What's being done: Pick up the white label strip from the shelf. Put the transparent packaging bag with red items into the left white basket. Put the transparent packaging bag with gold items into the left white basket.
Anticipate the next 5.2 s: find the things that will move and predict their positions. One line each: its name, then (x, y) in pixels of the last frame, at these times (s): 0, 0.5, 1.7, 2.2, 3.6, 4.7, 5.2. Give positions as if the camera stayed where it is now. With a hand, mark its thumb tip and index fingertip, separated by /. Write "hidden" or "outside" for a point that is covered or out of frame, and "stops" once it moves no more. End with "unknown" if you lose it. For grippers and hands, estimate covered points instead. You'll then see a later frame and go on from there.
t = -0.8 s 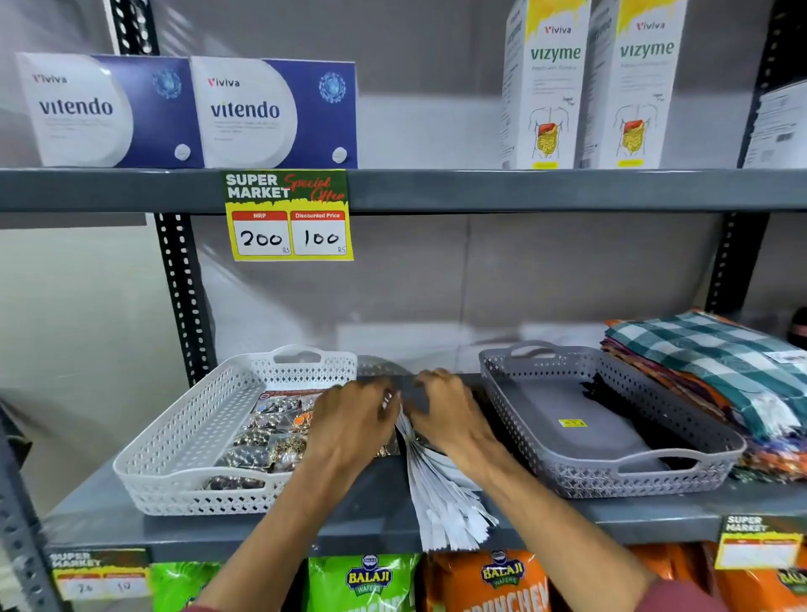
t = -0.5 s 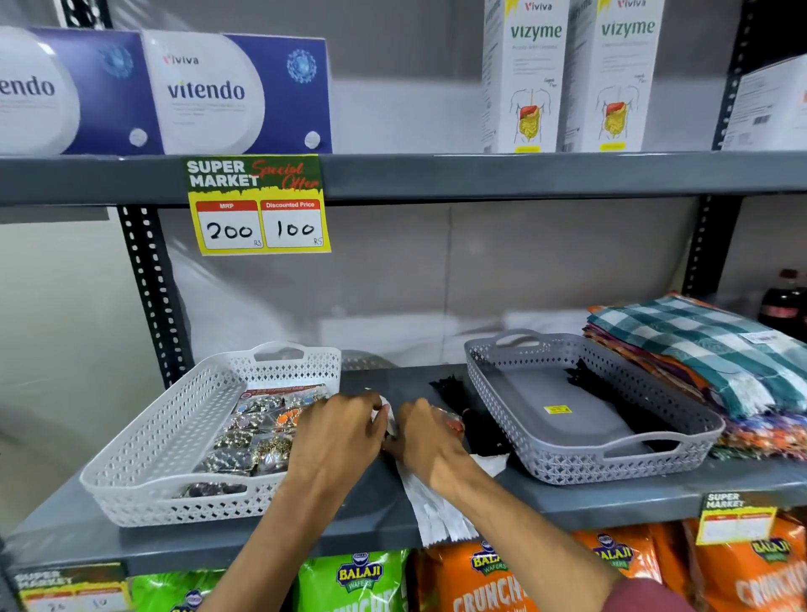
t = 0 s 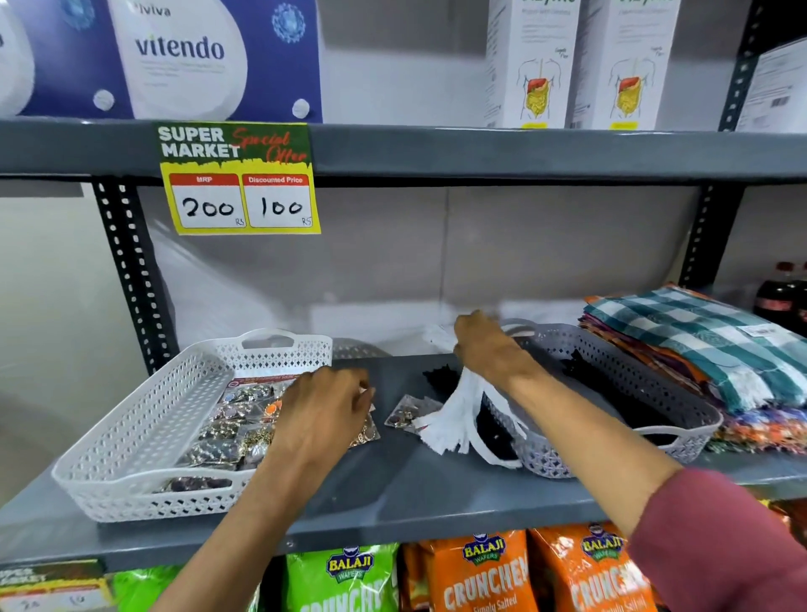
bundle of white label strips: (460, 410) (473, 445) (459, 459) stops
clear bag of red items: (442, 418) (442, 418) (442, 418) (346, 441) (232, 378) (235, 389) (235, 389)
clear bag of gold items: (366, 430) (366, 430) (366, 430) (366, 430) (366, 430) (370, 414) (252, 357)
clear bag of small metallic items: (406, 414) (406, 414) (346, 404) hidden (283, 380) hidden (284, 382)
left hand: (368, 390)/(364, 390) (399, 390)/(404, 390) (341, 371)/(351, 368) (350, 404)/(362, 399) (224, 368)/(239, 367) (365, 393)/(383, 391) (251, 352)/(249, 352)
right hand: (468, 342)/(468, 348) (442, 384)/(440, 381) (355, 415)/(352, 409) (389, 372)/(378, 373) (300, 365)/(297, 365) (387, 379)/(389, 370) (318, 347)/(326, 329)

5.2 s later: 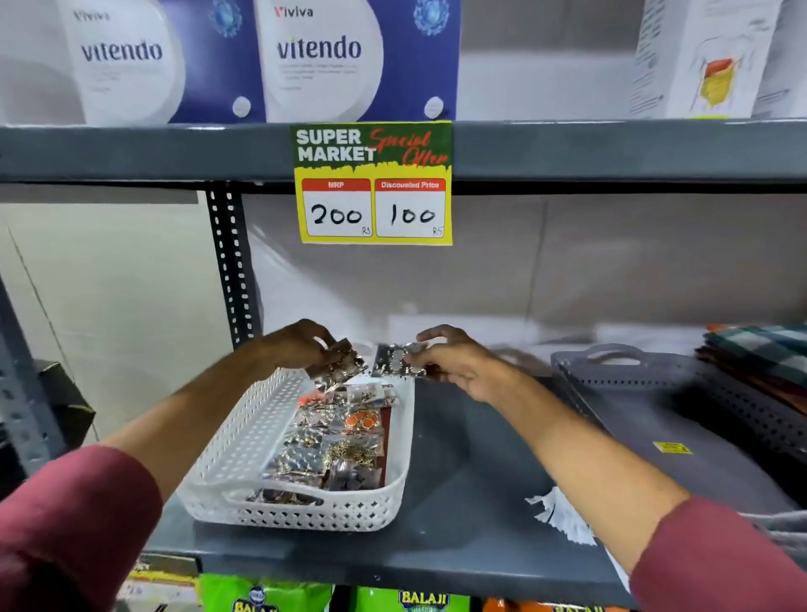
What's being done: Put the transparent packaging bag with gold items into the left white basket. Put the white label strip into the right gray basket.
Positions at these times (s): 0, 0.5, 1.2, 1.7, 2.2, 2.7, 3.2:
bundle of white label strips: (564, 514) (564, 514) (564, 514) (535, 458) (494, 473) (530, 432) (678, 399)
clear bag of gold items: (337, 366) (307, 410) (309, 415) stops
clear bag of silver discs: (398, 361) (352, 409) (355, 414) stops
bundle of black strips: (542, 430) (542, 430) (542, 430) (542, 430) (585, 481) (578, 452) (727, 400)
left hand: (337, 361)/(335, 360) (303, 404)/(318, 397) (462, 365)/(462, 378) (506, 363)/(503, 401) (495, 409)/(481, 433) (513, 381)/(509, 385) (626, 357)/(628, 357)
right hand: (405, 361)/(412, 343) (370, 409)/(366, 393) (524, 394)/(527, 383) (524, 396)/(538, 398) (543, 422)/(542, 397) (572, 404)/(564, 397) (685, 362)/(692, 352)

